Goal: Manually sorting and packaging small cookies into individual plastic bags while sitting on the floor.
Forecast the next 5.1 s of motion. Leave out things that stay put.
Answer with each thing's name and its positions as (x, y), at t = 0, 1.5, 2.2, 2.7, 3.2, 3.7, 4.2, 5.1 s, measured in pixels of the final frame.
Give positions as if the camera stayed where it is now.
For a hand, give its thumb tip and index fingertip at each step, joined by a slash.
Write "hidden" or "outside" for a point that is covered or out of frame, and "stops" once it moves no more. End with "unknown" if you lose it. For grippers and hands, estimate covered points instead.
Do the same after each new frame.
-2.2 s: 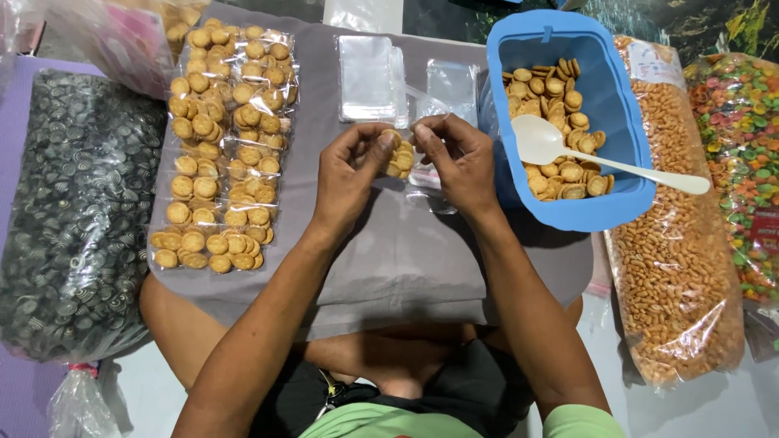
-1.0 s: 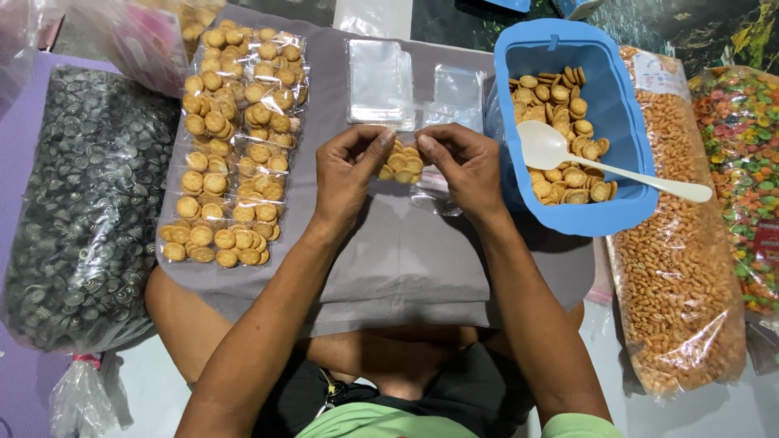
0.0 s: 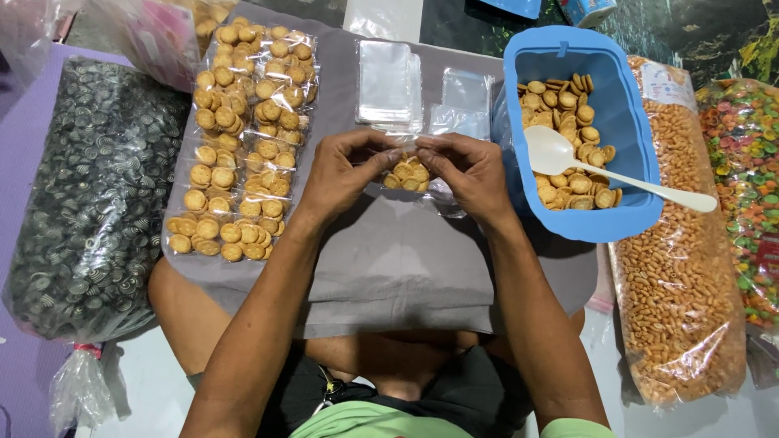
small clear bag filled with cookies: (407, 172) (409, 168) (418, 171) (413, 165) (407, 167) (403, 165) (348, 118) (278, 132)
left hand: (399, 155)/(398, 147) (398, 153)/(388, 142) (417, 164)/(408, 139) (406, 148)/(399, 141) (401, 144)/(397, 150) (393, 141)/(388, 145) (439, 253)/(428, 244) (421, 217)/(419, 215)
right hand: (422, 153)/(418, 139) (413, 188)/(406, 135) (405, 187)/(413, 149) (406, 180)/(416, 153) (425, 150)/(418, 153) (413, 153)/(413, 145) (339, 99)/(346, 97) (333, 108)/(332, 89)

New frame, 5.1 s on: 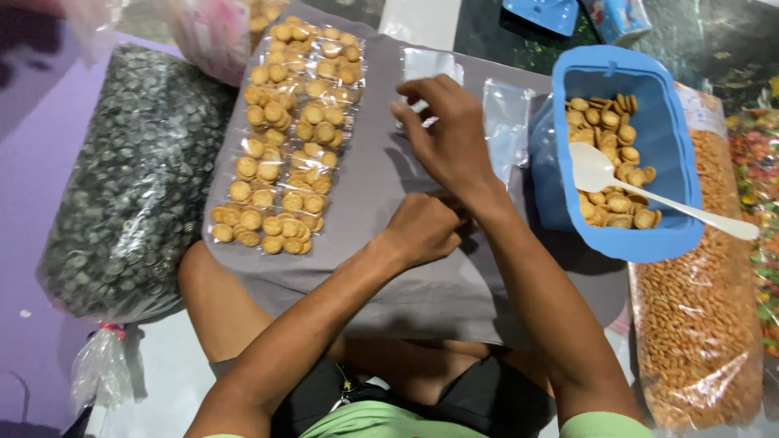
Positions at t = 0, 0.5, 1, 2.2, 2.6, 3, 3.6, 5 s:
small clear plastic bag: hidden (491, 184) (491, 179) (497, 211) (495, 217) (493, 243) (488, 215) (534, 157)
white plastic spoon: (641, 193) (641, 193) (641, 193) (641, 193) (641, 193) (641, 193) (663, 205) (666, 227)
left hand: (462, 223)/(459, 221) (469, 198)/(465, 197) (477, 199)/(472, 202) (490, 208)/(486, 211) (493, 212)/(481, 217) (477, 198)/(500, 221) (485, 203)/(483, 209) (528, 152)/(522, 162)
right hand: (397, 109)/(400, 92) (496, 226)/(491, 221) (490, 206)/(491, 203) (525, 209)/(543, 185) (515, 213)/(537, 185) (515, 230)/(514, 234) (719, 232)/(777, 229) (713, 263)/(731, 252)

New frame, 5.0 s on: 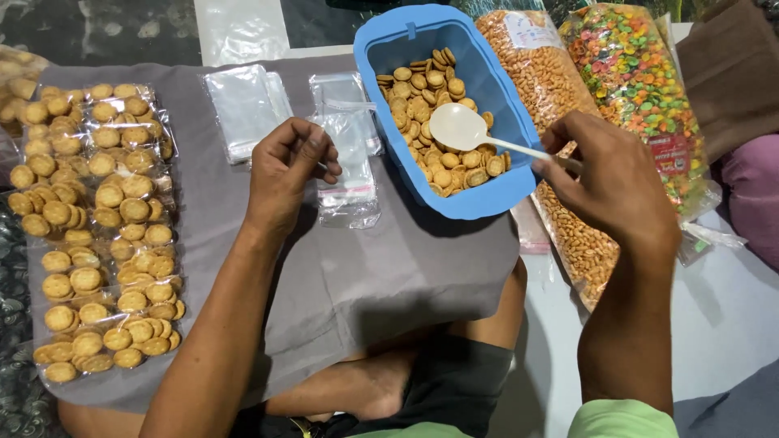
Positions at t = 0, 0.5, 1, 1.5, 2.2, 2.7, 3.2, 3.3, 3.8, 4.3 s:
small clear plastic bag: (335, 136) (326, 140) (323, 143) (323, 148) (329, 145) (336, 148) (343, 152) (345, 155) (356, 166) (350, 166)
white plastic spoon: (505, 144) (461, 110) (445, 100) (460, 107) (477, 113) (479, 110) (514, 107) (513, 111) (485, 130) (484, 133)
small round cookie: hidden hidden hidden hidden (392, 107) (396, 109) (413, 100) (410, 106) (384, 141) (385, 145)
small round cookie: hidden hidden hidden hidden (401, 105) (397, 105) (418, 90) (417, 95) (393, 128) (394, 132)
left hand: (322, 136)/(327, 146) (309, 133)/(315, 149) (308, 136)/(312, 150) (308, 136)/(312, 150) (319, 142)/(320, 154) (323, 147)/(324, 157) (332, 153)/(331, 155) (337, 158)/(334, 160) (343, 165)/(345, 164) (340, 165)/(339, 167)
right hand: (545, 167)/(555, 151) (507, 121)/(508, 121) (470, 108)/(476, 108) (505, 111)/(496, 113) (540, 102)/(532, 109) (538, 101)/(530, 108) (594, 109)/(587, 101) (596, 110)/(586, 103) (565, 123)/(553, 115) (564, 123)/(553, 116)

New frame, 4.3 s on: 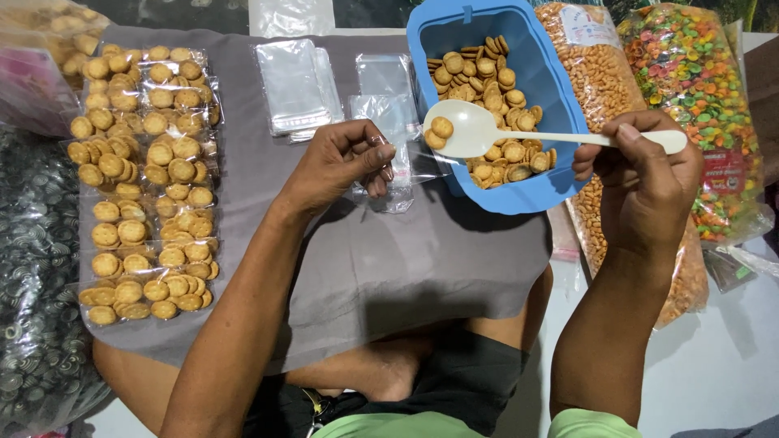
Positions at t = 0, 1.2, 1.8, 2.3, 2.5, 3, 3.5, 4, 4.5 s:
small clear plastic bag: (399, 156) (402, 163) (400, 158) (375, 137) (364, 133) (330, 168) (319, 215) (334, 218) (355, 231)
white plastic spoon: (539, 135) (527, 141) (574, 102) (553, 160) (472, 252) (418, 259) (401, 255) (497, 236) (481, 192)
small round cookie: (435, 139) (422, 154) (394, 159) (364, 136) (350, 129) (341, 158) (331, 188) (321, 218) (347, 231)
small round cookie: (442, 127) (438, 144) (380, 201) (330, 251) (330, 251) (330, 251) (334, 248) (406, 218) (386, 181)
left hand: (390, 153)/(387, 156) (396, 160)/(396, 155) (399, 182)/(407, 150) (375, 138)/(381, 133) (364, 127)/(372, 124) (324, 158)/(336, 153) (309, 203)/(319, 194) (335, 223)/(337, 186) (360, 239)/(369, 199)
right hand: (629, 132)/(617, 124) (616, 125)/(600, 120) (674, 98)/(660, 85) (644, 156)/(629, 149) (538, 243)/(530, 238) (459, 249)/(456, 258) (450, 244)/(445, 256) (583, 238)/(568, 232) (563, 194)/(549, 191)

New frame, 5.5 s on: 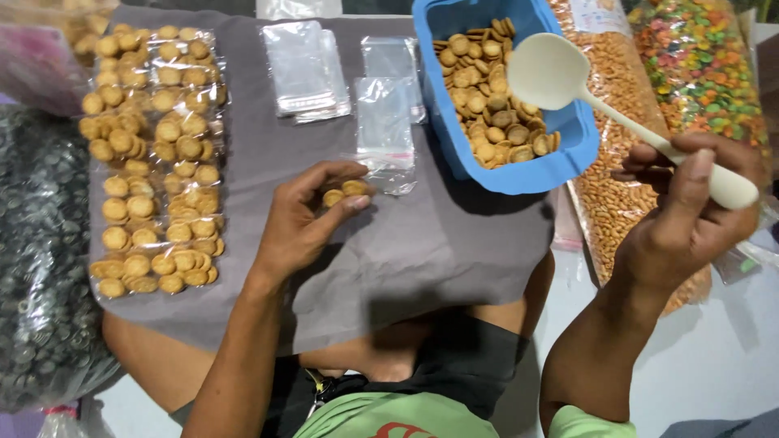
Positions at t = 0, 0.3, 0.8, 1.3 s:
small clear plastic bag: (353, 192) (354, 189) (363, 189) (375, 193)
white plastic spoon: (617, 116) (572, 121) (557, 128) (584, 137)
small round cookie: (333, 197) (336, 197) (344, 195) (355, 201)
small round cookie: (354, 189) (349, 186) (358, 183) (374, 193)
left hand: (364, 206)/(364, 172) (366, 188)/(365, 160) (376, 195)/(371, 158) (384, 209)/(385, 165)
right hand: (704, 152)/(688, 140) (629, 144)/(623, 137) (620, 134)/(608, 132) (682, 152)/(666, 143)

